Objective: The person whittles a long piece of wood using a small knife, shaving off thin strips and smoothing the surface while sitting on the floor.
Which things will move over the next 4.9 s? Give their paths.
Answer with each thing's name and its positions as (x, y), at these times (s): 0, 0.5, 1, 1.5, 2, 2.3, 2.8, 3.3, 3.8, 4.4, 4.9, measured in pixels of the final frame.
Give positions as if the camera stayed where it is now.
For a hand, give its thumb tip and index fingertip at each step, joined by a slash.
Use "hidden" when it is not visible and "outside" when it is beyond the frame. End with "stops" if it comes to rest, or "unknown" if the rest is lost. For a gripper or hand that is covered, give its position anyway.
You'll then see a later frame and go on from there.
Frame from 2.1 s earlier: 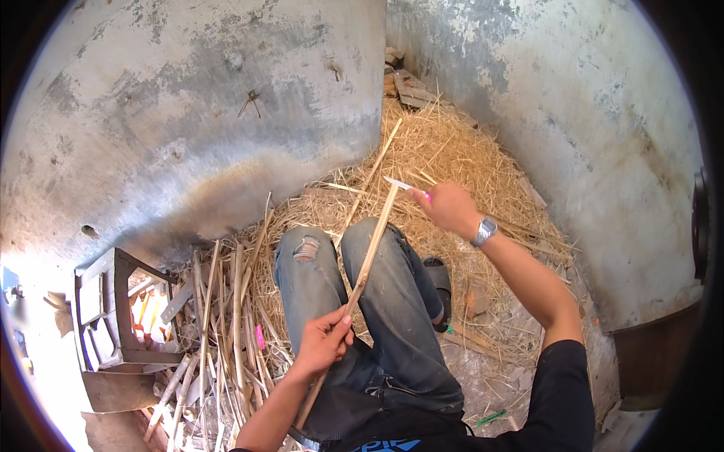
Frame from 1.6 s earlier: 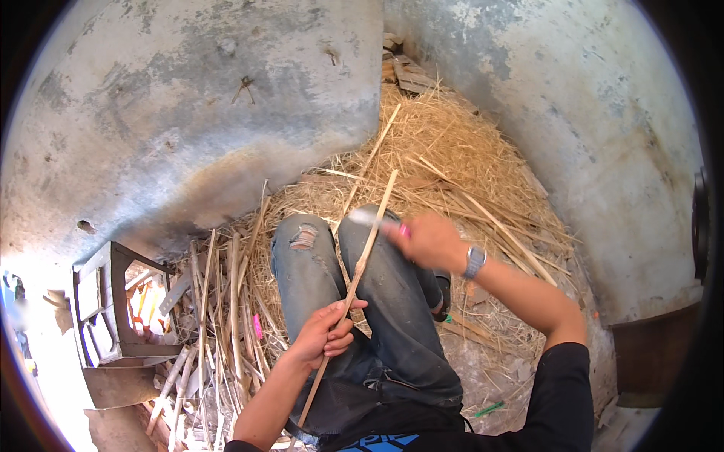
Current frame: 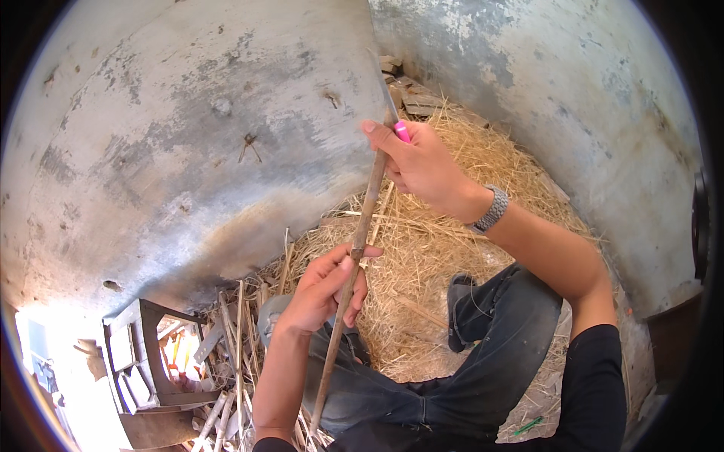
long bamboo strip: (355, 260) (370, 251) (368, 246) (363, 247) (359, 244) (375, 249) (402, 240) (387, 237) (385, 237) (378, 236) (376, 240)
small knife with pink handle: (398, 125) (420, 149) (388, 203) (385, 194) (385, 189) (408, 174) (443, 145) (423, 171) (404, 205) (419, 166) (389, 229)
left hand: (346, 253)/(377, 248) (365, 243)/(380, 232) (366, 232)/(383, 220) (360, 231)/(378, 217) (348, 233)/(370, 217) (366, 242)/(395, 232) (392, 253)/(408, 245) (374, 245)/(402, 243) (374, 242)/(402, 241) (370, 240)/(395, 238) (367, 243)/(389, 247)
right hand: (368, 128)/(380, 157) (420, 153)/(423, 162) (392, 196)/(399, 209) (386, 190)/(398, 206) (382, 189)/(380, 209) (388, 181)/(390, 184) (422, 146)/(421, 154) (404, 189)/(407, 190) (391, 224)/(409, 226) (406, 178)/(421, 187) (384, 238)/(397, 224)

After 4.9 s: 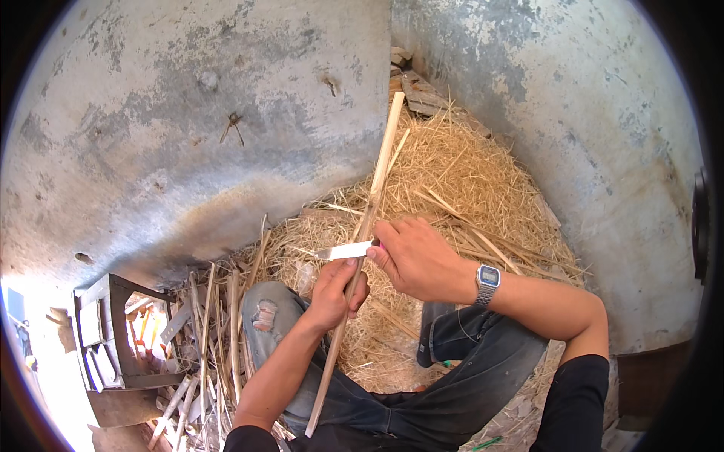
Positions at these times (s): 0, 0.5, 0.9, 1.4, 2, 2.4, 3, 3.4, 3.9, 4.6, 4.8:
long bamboo strip: (360, 253) (356, 264) (357, 266) (356, 258) (370, 273) (360, 272) (356, 273) (353, 271) (363, 280) (346, 272) (348, 271)
small knife with pink handle: (376, 245) (384, 235) (392, 222) (420, 191) (423, 197) (422, 173) (390, 212) (376, 234) (432, 156) (373, 230) (378, 221)
left hand: (349, 256)/(372, 261) (353, 261)/(380, 261) (350, 261)/(380, 263) (348, 262)/(377, 259) (368, 268)/(386, 264) (366, 272)/(372, 245) (365, 267)/(371, 238) (362, 264)/(370, 239) (373, 278)/(382, 248) (358, 257)/(366, 231) (356, 264)/(365, 236)
right hand: (369, 255)/(385, 240) (375, 246)/(403, 240) (388, 217)/(412, 215) (401, 188)/(407, 188) (401, 202)/(402, 202) (422, 169)/(427, 185) (390, 212)/(403, 222) (377, 236)/(391, 244) (431, 155)/(440, 176) (373, 229)/(384, 238) (375, 225)/(373, 233)

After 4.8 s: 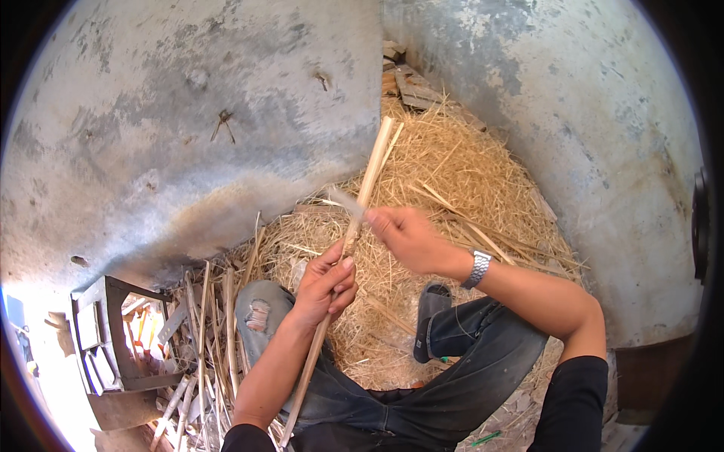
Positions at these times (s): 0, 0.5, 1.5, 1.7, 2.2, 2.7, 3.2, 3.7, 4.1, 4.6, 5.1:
long bamboo strip: (340, 268) (344, 271) (354, 277) (351, 276) (339, 275) (338, 265) (346, 269) (343, 266) (353, 274) (367, 275) (365, 275)
small knife with pink handle: (370, 217) (381, 223) (433, 148) (416, 171) (362, 232) (411, 182) (375, 227) (383, 207) (427, 170) (446, 162) (440, 165)
left hand: (348, 261)/(357, 233) (356, 259)/(359, 230) (364, 280)/(370, 237) (362, 276)/(370, 236) (347, 264)/(353, 227) (344, 263)/(353, 230) (361, 260)/(359, 230) (353, 255)/(352, 226) (362, 276)/(363, 239) (376, 294)/(373, 249) (374, 288)/(369, 244)
right hand: (366, 221)/(366, 229) (362, 238)/(373, 239) (431, 148)/(425, 122) (418, 178)/(404, 150) (365, 237)/(344, 214) (395, 188)/(391, 156) (356, 242)/(368, 240) (366, 221)/(379, 227) (402, 171)/(403, 166) (422, 161)/(418, 170) (416, 167)/(414, 169)

